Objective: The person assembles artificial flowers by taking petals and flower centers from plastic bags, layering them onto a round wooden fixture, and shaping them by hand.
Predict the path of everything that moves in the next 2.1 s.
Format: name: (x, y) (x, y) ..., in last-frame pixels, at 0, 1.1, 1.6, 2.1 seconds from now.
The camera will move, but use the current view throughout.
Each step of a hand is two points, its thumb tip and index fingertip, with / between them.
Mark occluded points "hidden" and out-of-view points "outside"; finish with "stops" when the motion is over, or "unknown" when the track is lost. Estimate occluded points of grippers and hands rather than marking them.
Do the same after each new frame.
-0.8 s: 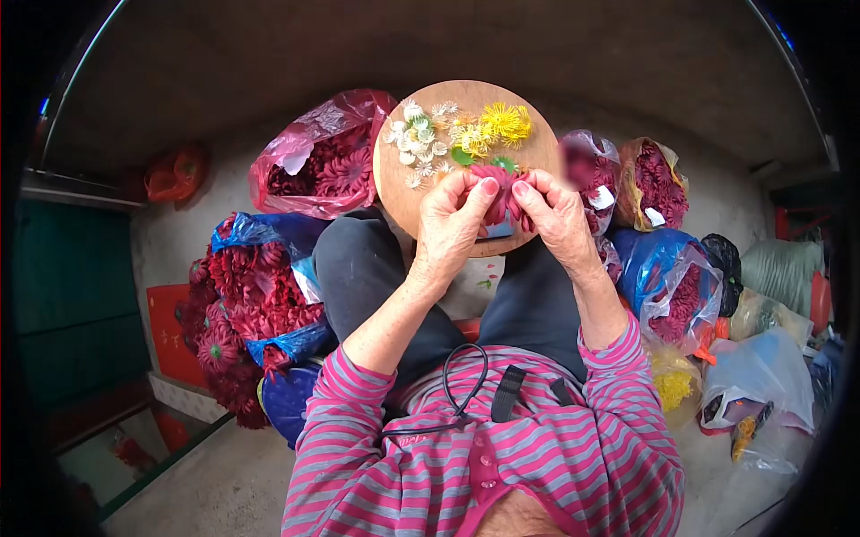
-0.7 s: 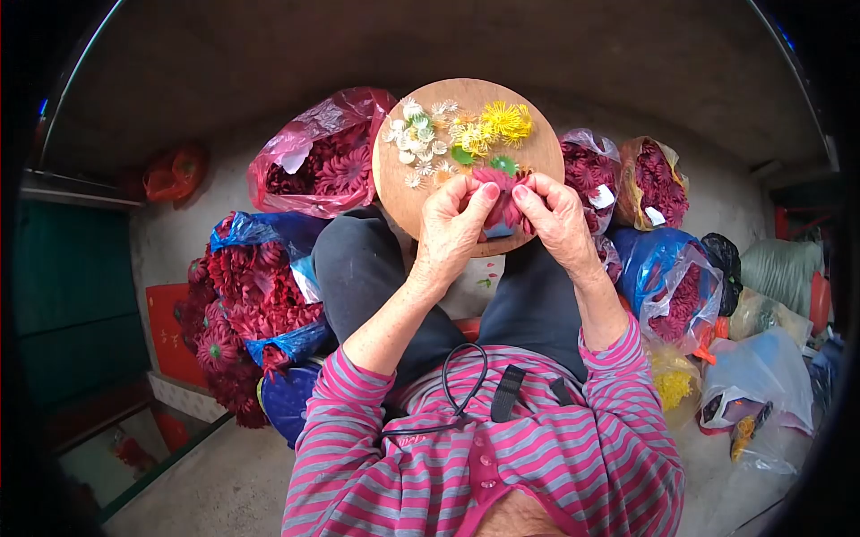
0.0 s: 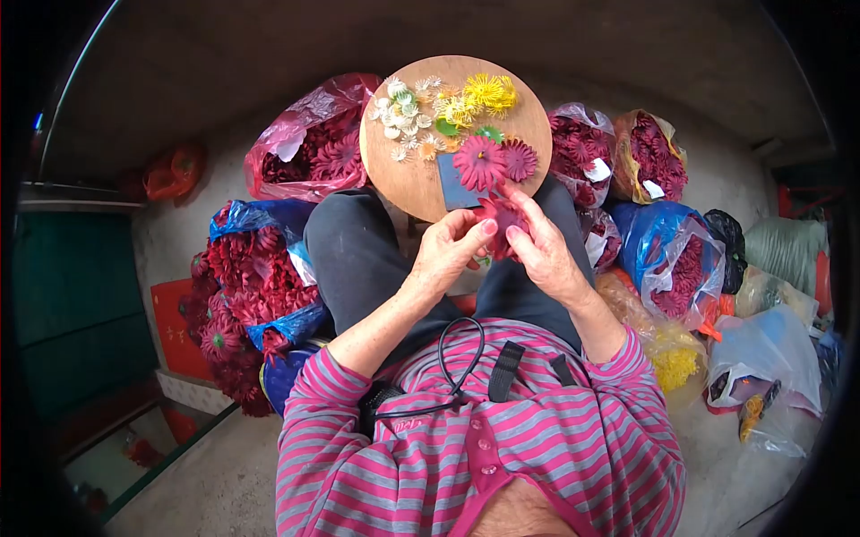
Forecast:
dark red fabric petal layer: (500, 226) (480, 157) (480, 155) (475, 162)
left hand: (485, 223)/(486, 227) (463, 151)/(466, 148) (461, 147)/(462, 143) (458, 162)/(455, 154)
right hand: (507, 229)/(499, 191) (500, 146)/(496, 143) (496, 138)/(494, 135) (495, 148)/(488, 142)

